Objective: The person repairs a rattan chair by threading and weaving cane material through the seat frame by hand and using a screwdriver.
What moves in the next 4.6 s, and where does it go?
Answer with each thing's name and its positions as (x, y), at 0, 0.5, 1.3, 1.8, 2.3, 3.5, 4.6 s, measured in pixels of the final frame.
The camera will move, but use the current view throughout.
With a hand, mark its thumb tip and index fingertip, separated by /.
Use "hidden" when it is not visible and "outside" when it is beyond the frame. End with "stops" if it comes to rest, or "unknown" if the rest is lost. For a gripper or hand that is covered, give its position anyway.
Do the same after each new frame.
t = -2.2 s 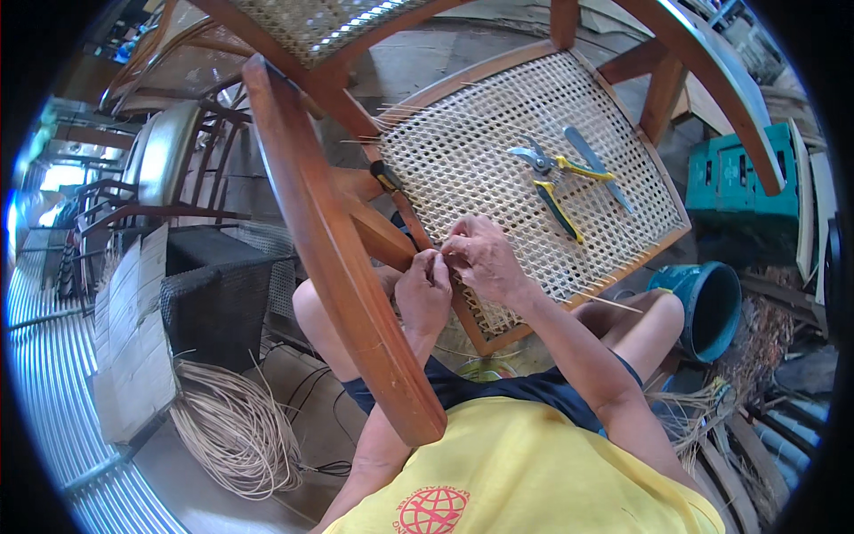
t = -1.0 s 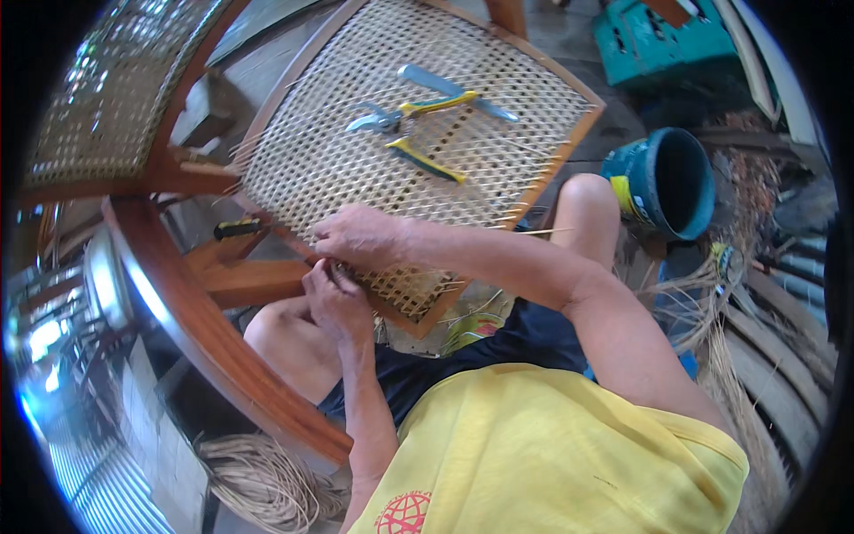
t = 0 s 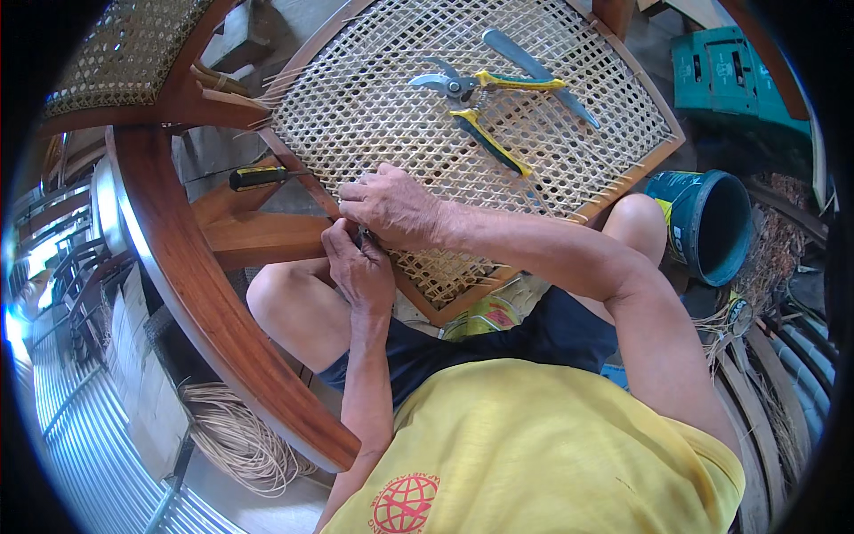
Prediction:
small metal hand tool: (362, 235) (354, 221) (373, 234) (371, 247) (373, 256) hidden hidden
left hand: (361, 229)/(353, 220) (354, 218)/(340, 210) (376, 239)/(347, 210) (377, 237)/(347, 213) (379, 238)/(350, 218) (377, 237)/(349, 215) (384, 247)/(358, 231)
right hand: (363, 227)/(354, 216) (352, 216)/(351, 207) (368, 217)/(365, 212) (365, 213)/(363, 208) (375, 207)/(375, 207) (371, 218)/(371, 213) (363, 214)/(366, 208)

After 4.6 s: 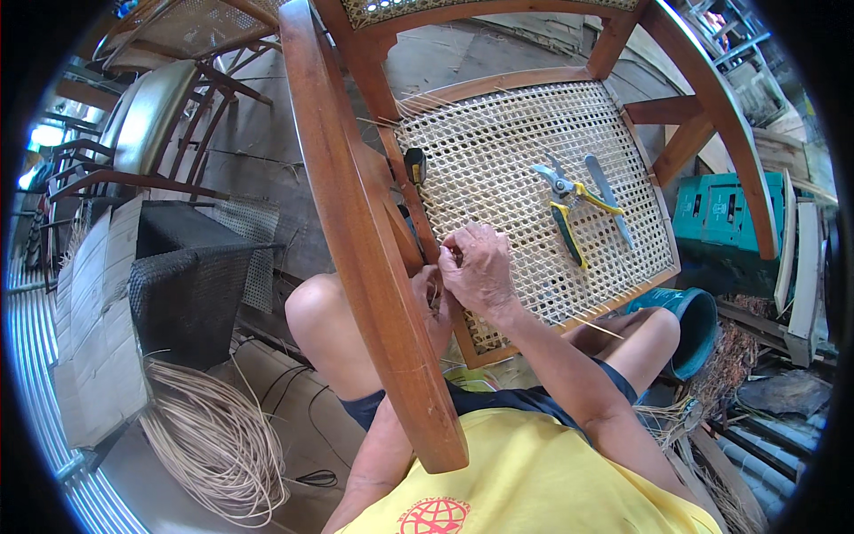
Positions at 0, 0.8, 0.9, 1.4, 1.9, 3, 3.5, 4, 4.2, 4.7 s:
black and yellow screwdriver: (415, 167) (415, 167) (415, 167) (415, 167) (415, 167) (398, 142) (480, 182) (475, 191) (480, 188) (464, 207)
left hand: (447, 288)/(431, 265) (441, 266)/(435, 272) (441, 262)/(436, 271) (449, 262)/(450, 275) (444, 261)/(444, 278) (441, 259)/(436, 274) (453, 258)/(448, 272) (451, 255)/(449, 265) (452, 257)/(448, 270) (447, 260)/(441, 272)
right hand: (444, 252)/(449, 248) (451, 259)/(443, 248) (451, 256)/(444, 246) (445, 251)/(452, 248) (443, 254)/(452, 245) (410, 169)/(406, 163) (453, 223)/(452, 219) (451, 231)/(451, 227) (452, 226)/(452, 224) (443, 239)/(445, 232)

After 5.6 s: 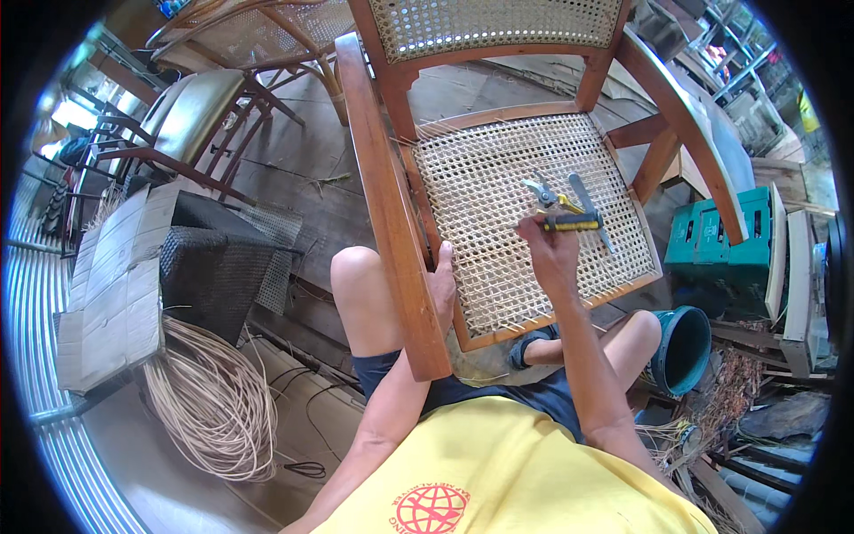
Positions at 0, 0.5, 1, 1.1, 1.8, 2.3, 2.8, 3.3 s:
black and yellow screwdriver: (566, 223) (504, 211) (491, 213) (489, 214) (439, 231) (512, 190) (495, 191) (481, 175)
right hand: (520, 222)/(526, 221) (469, 223)/(468, 226) (459, 229)/(459, 233) (457, 232)/(458, 234) (435, 239)/(440, 232) (482, 203)/(486, 199) (468, 197)/(474, 196) (461, 195)/(470, 188)

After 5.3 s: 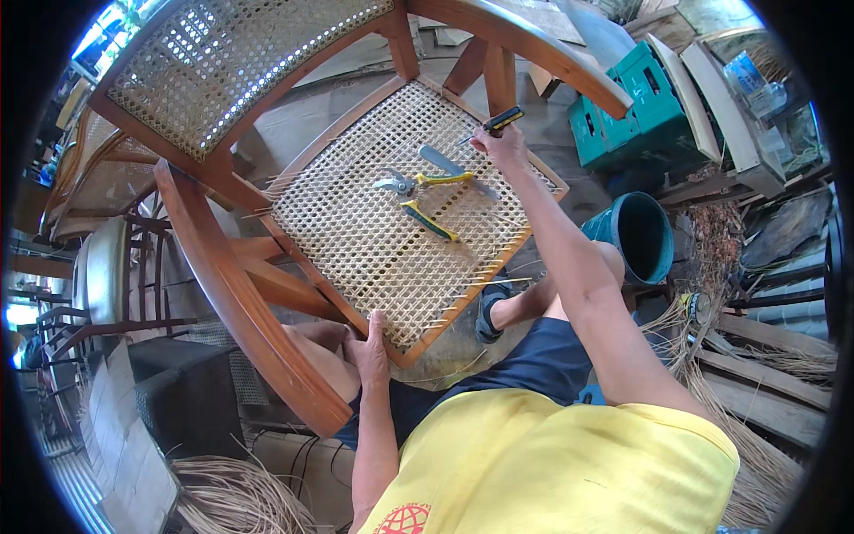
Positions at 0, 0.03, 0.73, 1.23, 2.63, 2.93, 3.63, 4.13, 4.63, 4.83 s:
black and yellow screwdriver: (499, 123) (499, 121) (468, 126) stops
yellow-handled pruning shears: (422, 196) (422, 196) (406, 188) (550, 337) (509, 319) (553, 380) (447, 206) stops
small metal hand tool: hidden hidden hidden hidden hidden hidden (347, 360) (375, 346) (382, 345) (385, 345)
short cane piece: (502, 282) (502, 282) (502, 282) (502, 282) (503, 277) (520, 265) (396, 351) (414, 344) (421, 324) (417, 328)
left hand: (376, 314)/(359, 312) (377, 314)/(361, 311) (375, 311)/(349, 313) (491, 271)/(486, 253) (509, 287)/(508, 279) (515, 287)/(510, 286) (385, 348)/(382, 349) (407, 337)/(407, 339) (383, 351)/(395, 352) (383, 350)/(381, 353)
right hand: (475, 129)/(482, 127) (474, 129)/(481, 128) (418, 217)/(420, 170) (553, 362)/(532, 338) (502, 339)/(499, 319) (571, 408)/(537, 376) (434, 266)/(435, 223) (425, 343)/(428, 342) (434, 318)/(438, 313) (433, 317)/(438, 314)

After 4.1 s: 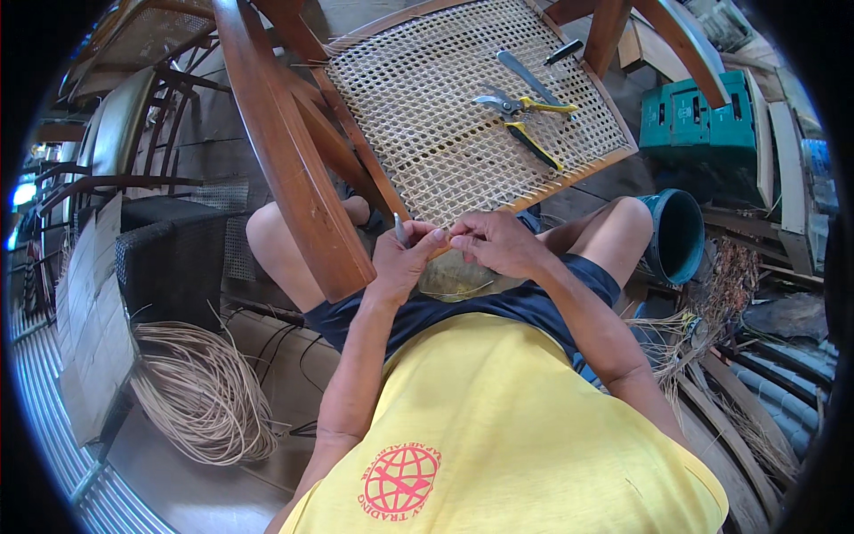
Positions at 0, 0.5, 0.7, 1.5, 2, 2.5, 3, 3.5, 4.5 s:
small metal hand tool: (400, 230) (408, 231) (411, 232) (383, 217) (421, 239) (458, 262) hidden hidden hidden
short cane piece: (450, 236) (458, 220) (452, 223) (424, 217) hidden hidden hidden hidden hidden
folded bundle of cane strips: (669, 336) (669, 336) (669, 336) (669, 336) (669, 336) (669, 336) (669, 336) (630, 332) (669, 330)
left hand: (439, 229)/(438, 232) (408, 237)/(417, 245) (408, 237)/(402, 241) (410, 209)/(412, 222) (408, 213)/(402, 219) (469, 267)/(457, 262) (457, 256)/(443, 253) (463, 252)/(451, 252) (546, 258)/(532, 255)
right hand: (456, 242)/(458, 243) (470, 221)/(475, 218) (469, 220)/(474, 219) (436, 218)/(445, 223) (475, 221)/(474, 222) (589, 324)/(581, 306) (592, 399)/(589, 407) (601, 322)/(599, 325) (660, 320)/(661, 315)

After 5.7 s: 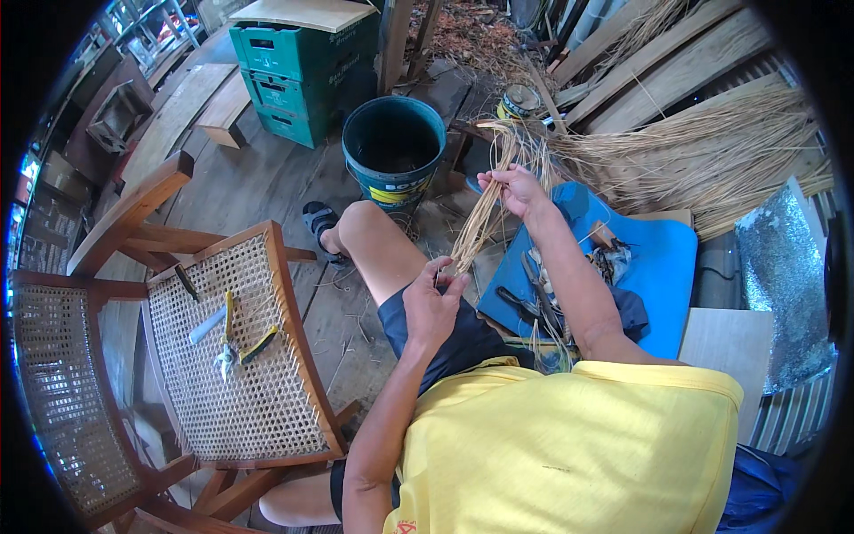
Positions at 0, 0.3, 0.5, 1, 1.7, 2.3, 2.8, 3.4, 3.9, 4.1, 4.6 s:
small metal hand tool: (439, 279) (433, 276) (438, 276) (452, 286) (453, 311) (334, 442) hidden hidden outside outside (348, 481)
folded bundle of cane strips: (490, 198) (486, 200) (494, 204) (501, 203) (531, 155) (535, 171) (571, 175) (573, 207) (510, 179) (425, 286) (425, 286)
long cane strand: hidden hidden hidden (494, 284) (521, 236) (430, 333) (462, 369) (446, 372) (323, 431) (265, 483) outside
left hand: (464, 277)/(448, 261) (462, 268)/(446, 254) (469, 271)/(452, 251) (482, 296)/(474, 282) (477, 331)/(479, 327) (348, 432)/(354, 433) outside outside outside outside (353, 485)/(342, 497)
right hand: (491, 171)/(496, 166) (492, 174)/(496, 170) (497, 174)/(493, 173) (501, 162)/(492, 162) (543, 153)/(536, 152) (536, 147)/(532, 145) (567, 159)/(563, 158) (566, 184)/(563, 183) (456, 166)/(451, 151) (305, 355)/(297, 350) (352, 480)/(332, 480)

